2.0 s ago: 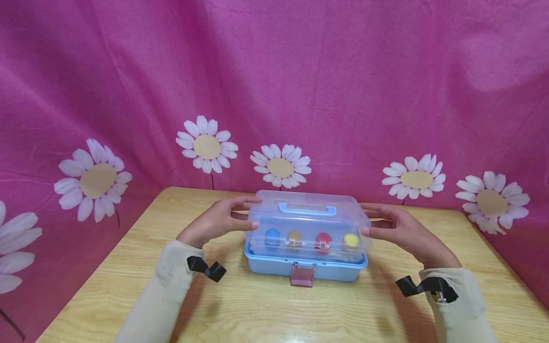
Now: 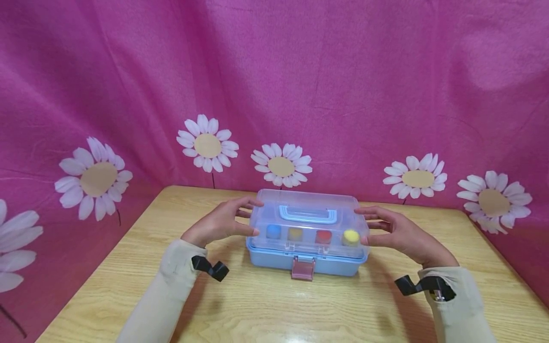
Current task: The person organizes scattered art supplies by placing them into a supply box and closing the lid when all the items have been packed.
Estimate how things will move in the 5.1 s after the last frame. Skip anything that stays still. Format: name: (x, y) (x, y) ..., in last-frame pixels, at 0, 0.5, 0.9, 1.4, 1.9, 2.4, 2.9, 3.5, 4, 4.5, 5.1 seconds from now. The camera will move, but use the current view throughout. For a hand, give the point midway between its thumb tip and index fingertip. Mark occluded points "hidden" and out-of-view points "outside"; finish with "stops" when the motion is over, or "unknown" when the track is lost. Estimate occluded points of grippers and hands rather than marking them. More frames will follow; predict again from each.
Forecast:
left hand: (265, 216) (265, 218) (265, 220) (266, 221) (265, 223) (265, 221) (265, 219) (271, 213) (287, 230) (299, 241) (300, 251)
right hand: (358, 222) (357, 225) (357, 227) (357, 228) (357, 230) (357, 229) (357, 228) (351, 222) (334, 231) (324, 242) (319, 249)

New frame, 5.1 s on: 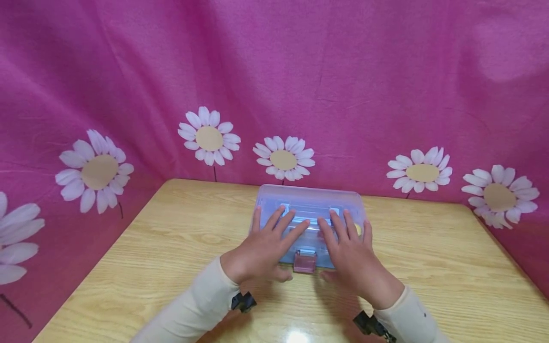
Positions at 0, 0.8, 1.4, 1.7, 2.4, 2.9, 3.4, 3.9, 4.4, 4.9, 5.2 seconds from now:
left hand: (303, 246) (298, 236) (299, 231) (303, 235) (303, 235) unknown

